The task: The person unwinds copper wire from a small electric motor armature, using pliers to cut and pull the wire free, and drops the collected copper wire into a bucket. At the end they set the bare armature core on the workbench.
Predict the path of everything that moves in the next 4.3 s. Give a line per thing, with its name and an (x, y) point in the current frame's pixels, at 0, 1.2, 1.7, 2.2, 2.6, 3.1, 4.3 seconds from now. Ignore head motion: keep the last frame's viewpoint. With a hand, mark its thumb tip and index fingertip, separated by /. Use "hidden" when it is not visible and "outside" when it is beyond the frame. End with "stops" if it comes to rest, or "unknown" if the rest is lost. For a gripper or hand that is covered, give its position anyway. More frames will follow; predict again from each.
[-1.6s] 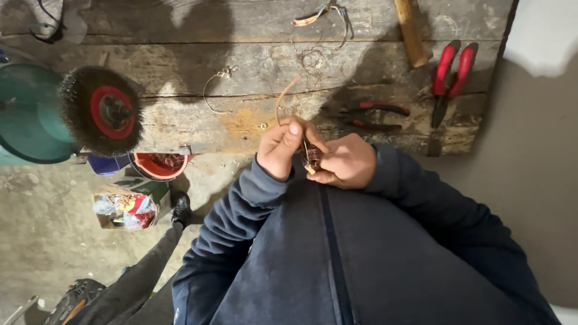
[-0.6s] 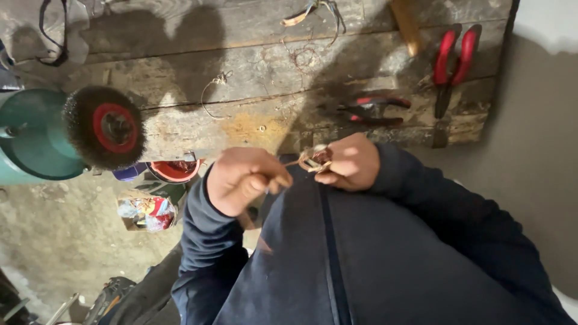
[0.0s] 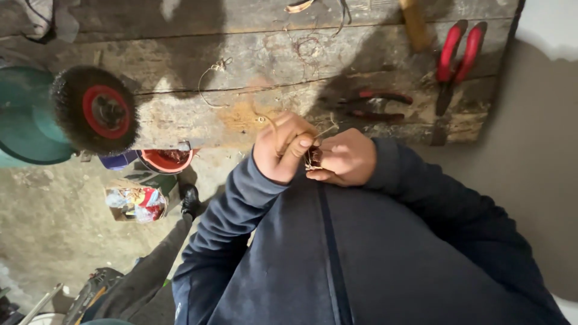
small copper wire bundle: (313, 158) (310, 168) (319, 158) (325, 149) (328, 136) (339, 123) (300, 99)
tan insulation sleeve with binding string: (275, 132) (328, 99) (268, 100) (188, 82) (119, 67) stops
left hand: (311, 136)/(313, 138) (321, 87)/(323, 89) (249, 65)/(259, 74) unknown
right hand: (310, 178)/(322, 167) (315, 175)/(319, 170) (322, 171)/(326, 170) (323, 160)/(325, 155) (326, 148)/(328, 143) (334, 136)/(346, 135) (304, 104)/(302, 115)

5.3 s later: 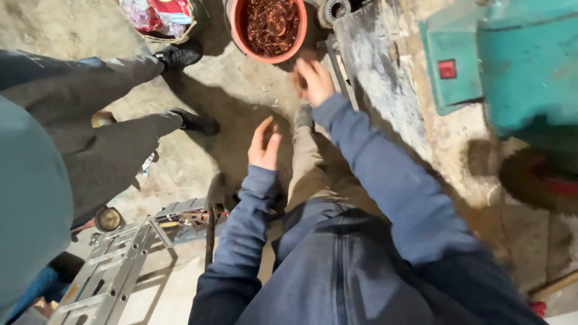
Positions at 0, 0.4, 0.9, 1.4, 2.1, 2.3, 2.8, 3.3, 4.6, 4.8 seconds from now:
large rusty slotted motor stator: outside outside outside outside outside outside outside outside outside (574, 246)
left hand: (280, 136)/(273, 119) (284, 138)/(286, 133) (333, 116)/(336, 117) (407, 225)/(425, 229) (432, 236)/(445, 227) (455, 235)/(469, 224) (449, 240)/(459, 224) (442, 239)/(456, 224) (492, 235)/(500, 195) (504, 263)/(552, 210)
right hand: (305, 61)/(303, 64) (337, 86)/(334, 89) (413, 186)/(409, 175) outside outside outside outside outside (569, 279)/outside (542, 280)/(562, 283)

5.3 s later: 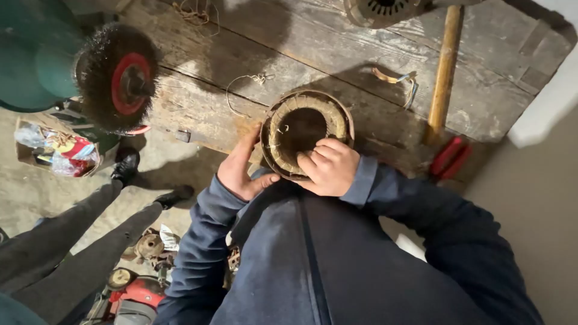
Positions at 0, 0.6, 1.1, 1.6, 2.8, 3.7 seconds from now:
large rusty slotted motor stator: (307, 134) (319, 133) (335, 128) (328, 124) (323, 139) (320, 138)
left hand: (279, 179)/(255, 125) (288, 133)/(291, 123) (299, 135)/(299, 119) (290, 133)/(281, 123) (284, 149)/(275, 146) (287, 134)/(280, 122)
right hand: (294, 180)/(302, 158) (345, 171)/(348, 167) (352, 176)/(354, 171) (356, 176)/(355, 173) (356, 185)/(354, 182) (354, 183)/(352, 178)

